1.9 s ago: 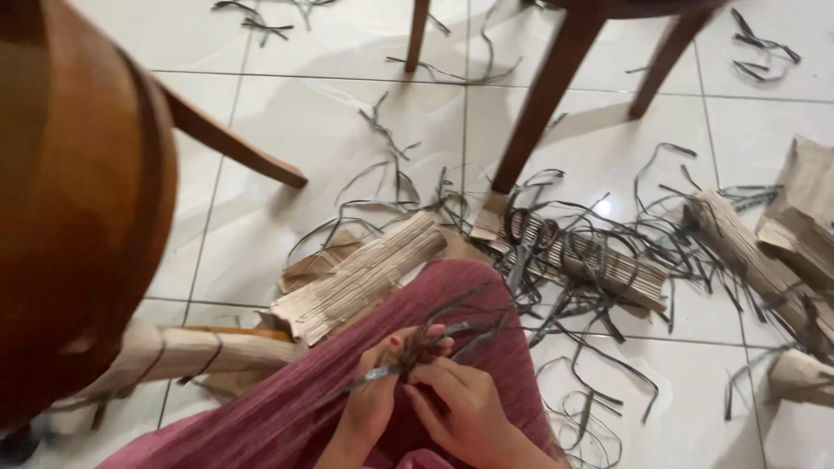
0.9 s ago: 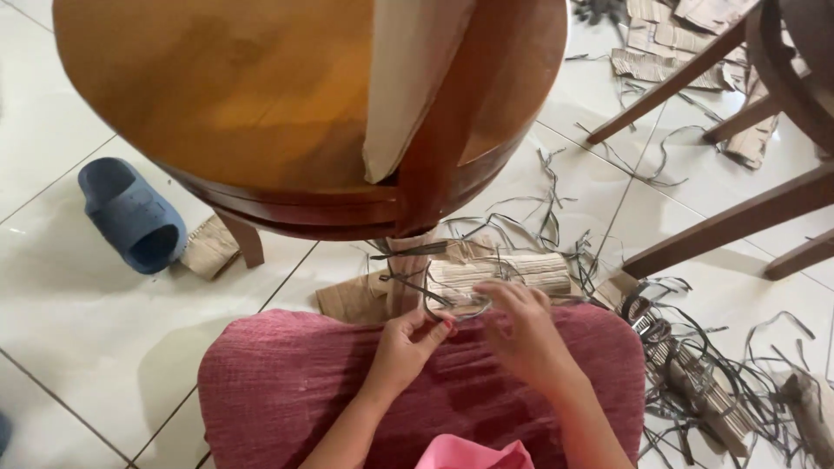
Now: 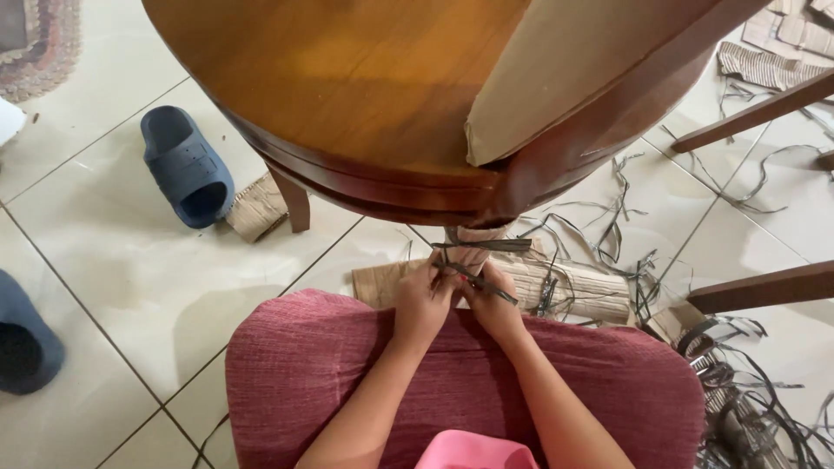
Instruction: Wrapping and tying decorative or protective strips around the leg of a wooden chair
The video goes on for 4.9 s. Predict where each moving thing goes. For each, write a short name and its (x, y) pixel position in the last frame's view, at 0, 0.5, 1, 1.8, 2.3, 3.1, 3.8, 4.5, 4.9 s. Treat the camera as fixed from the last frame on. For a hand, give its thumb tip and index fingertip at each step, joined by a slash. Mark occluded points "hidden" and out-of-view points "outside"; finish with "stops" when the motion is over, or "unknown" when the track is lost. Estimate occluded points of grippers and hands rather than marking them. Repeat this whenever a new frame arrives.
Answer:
dark raffia strip: (451, 276) (477, 246) (490, 237) (463, 247) (477, 272) (477, 267) (482, 272) (477, 259) (485, 261)
left hand: (465, 272)/(450, 254) (494, 239)/(476, 218) (447, 245)/(453, 217) (454, 235)/(452, 239) (481, 262)/(471, 260) (486, 274)/(484, 269) (484, 278)/(485, 281) (455, 258)/(459, 262) (474, 269)/(475, 271)
right hand: (457, 281)/(471, 279) (476, 250)/(490, 248) (555, 255)/(554, 240) (502, 248)/(504, 251) (487, 281)/(484, 285) (480, 265)/(484, 263) (486, 269)/(490, 278) (507, 236)/(514, 253) (503, 237)/(508, 251)

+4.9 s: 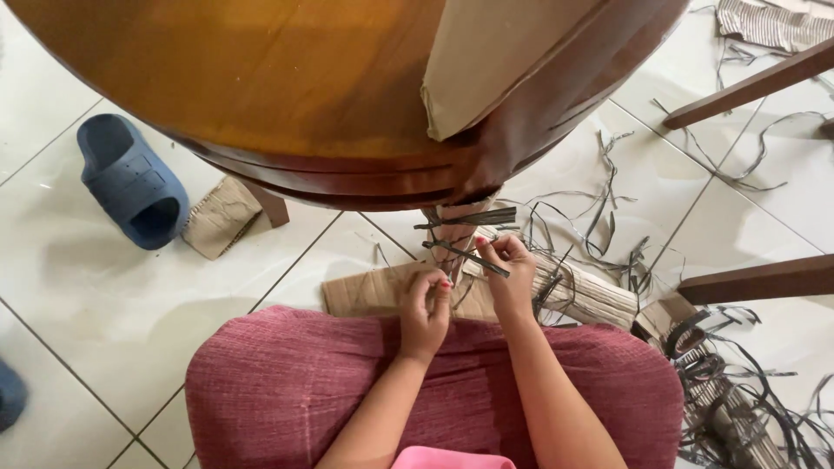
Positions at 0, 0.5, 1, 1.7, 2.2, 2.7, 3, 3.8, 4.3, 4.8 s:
dark raffia strip: hidden hidden hidden hidden hidden hidden hidden hidden (501, 252) (556, 261)
left hand: (445, 280)/(448, 281) (469, 280)/(473, 270) (454, 266)/(469, 267) (457, 268)/(459, 265) (453, 286)/(439, 270) (446, 281)/(443, 269) (463, 266)/(456, 268) (439, 268)/(423, 279) (460, 304)/(441, 296) (472, 348)/(471, 344)
right hand: (479, 238)/(485, 253) (476, 248)/(488, 257) (482, 270)/(489, 255) (463, 268)/(463, 263) (464, 267)/(468, 267) (462, 270)/(461, 274) (459, 264)/(459, 264) (481, 253)/(474, 248) (500, 279)/(503, 262) (520, 287)/(526, 279)

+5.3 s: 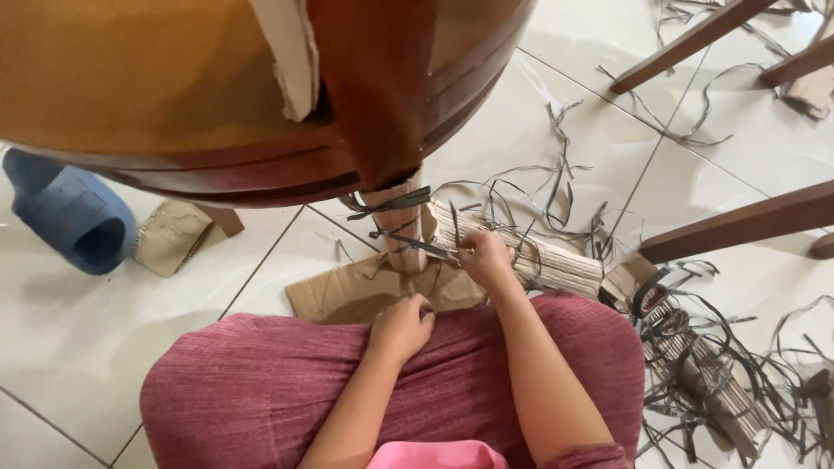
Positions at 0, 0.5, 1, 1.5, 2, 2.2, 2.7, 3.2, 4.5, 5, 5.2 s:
dark raffia strip: (457, 234) (416, 226) (404, 234) (393, 250) (424, 256) (422, 269) (425, 267) (427, 269) (421, 266) (427, 264) (426, 261)
left hand: (433, 315)/(429, 308) (380, 246)/(378, 236) (378, 236)/(378, 228) (342, 258)/(344, 258) (414, 276)/(414, 277) (413, 270)/(415, 270) (429, 265)/(424, 266) (427, 269)/(421, 274) (429, 276)/(425, 281) (422, 273)/(421, 271) (418, 273)/(417, 272)
right hand: (458, 252)/(459, 247) (442, 219)/(440, 212) (438, 224)/(441, 228) (435, 240)/(430, 235) (442, 264)/(441, 261) (425, 281)/(429, 277) (429, 287)/(433, 285) (434, 274)/(436, 270) (430, 267)/(432, 266) (436, 250)/(440, 251) (437, 245)/(439, 241)

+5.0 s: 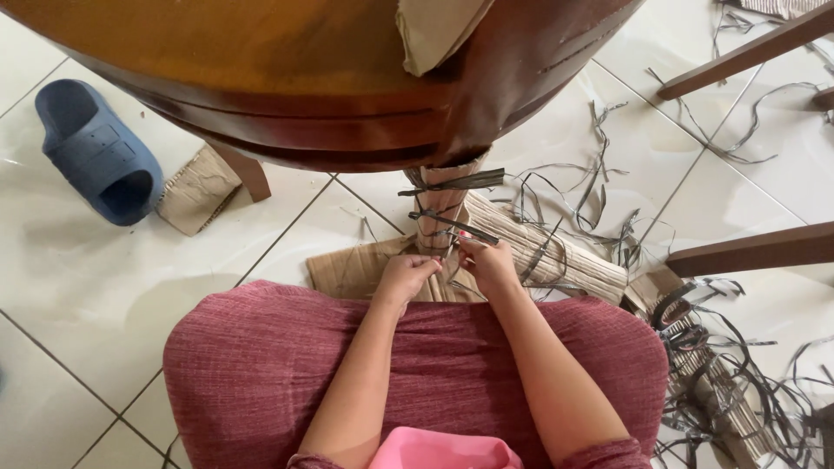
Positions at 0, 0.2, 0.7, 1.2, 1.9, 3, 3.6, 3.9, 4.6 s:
left hand: (444, 262)/(441, 260) (440, 261)/(438, 260) (433, 263)/(432, 262) (436, 261)/(437, 260) (437, 265)/(437, 261) (456, 249)/(447, 248) (460, 251)/(450, 245) (462, 255)/(453, 247) (455, 246)/(448, 253)
right hand: (459, 240)/(463, 242) (459, 235)/(462, 231) (461, 244)/(461, 247) (449, 274)/(462, 284) (452, 244)/(465, 259) (470, 257)/(480, 266) (453, 273)/(464, 280) (465, 241)/(460, 220) (461, 263)/(458, 257)

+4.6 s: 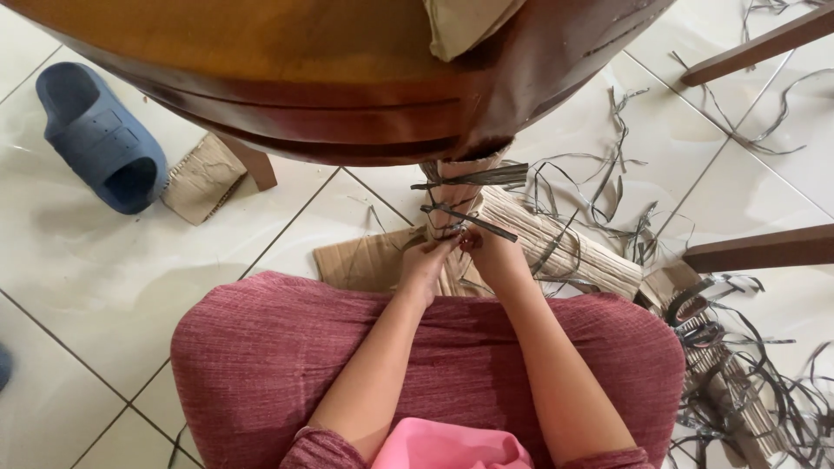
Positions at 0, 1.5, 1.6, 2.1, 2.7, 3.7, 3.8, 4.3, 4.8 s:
dark raffia strip: (459, 234) (458, 234) (460, 235) (459, 236) (454, 238) (448, 248) (452, 249) (447, 249) (455, 243)
dark raffia strip: hidden hidden hidden hidden (552, 248) (556, 248) (555, 249) (551, 239) (517, 215)
left hand: (463, 238)/(456, 245) (463, 238)/(453, 242) (461, 240)/(453, 240) (460, 243)/(460, 237) (454, 248)/(447, 246) (458, 266)/(450, 288) (465, 266)/(455, 286) (474, 276)/(456, 289) (470, 278)/(463, 274)
right hand: (469, 254)/(466, 249) (463, 241)/(477, 223) (462, 241)/(475, 223) (462, 248)/(473, 221) (468, 225)/(481, 219) (561, 253)/(564, 248) (550, 253)/(553, 249) (501, 267)/(509, 262) (499, 227)/(508, 197)

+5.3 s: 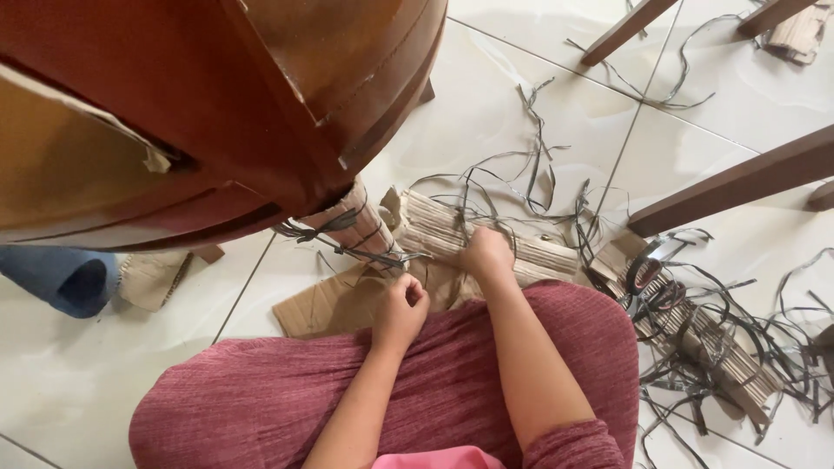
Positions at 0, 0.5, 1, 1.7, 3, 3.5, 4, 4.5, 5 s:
dark raffia strip: (401, 266) (382, 266) (377, 259) (346, 253) hidden hidden hidden hidden hidden
dark raffia strip: (469, 224) (414, 206) (392, 253) (357, 246) (355, 209) (370, 216) (364, 239) (303, 289) (418, 199)
left hand: (424, 295)/(417, 298) (395, 270)/(371, 275) (393, 263)/(367, 243) (340, 256)/(335, 240) (318, 261)/(281, 245) (312, 265)/(287, 253) (283, 257)/(266, 257) (241, 236)/(225, 229) (303, 241)/(226, 230)
right hand: (454, 260)/(475, 248) (400, 231)/(401, 202) (381, 250)/(378, 236) (344, 251)/(338, 236) (388, 77)/(399, 92) (409, 106)/(434, 127) (393, 149)/(421, 168) (342, 189)/(381, 214) (423, 216)/(423, 201)

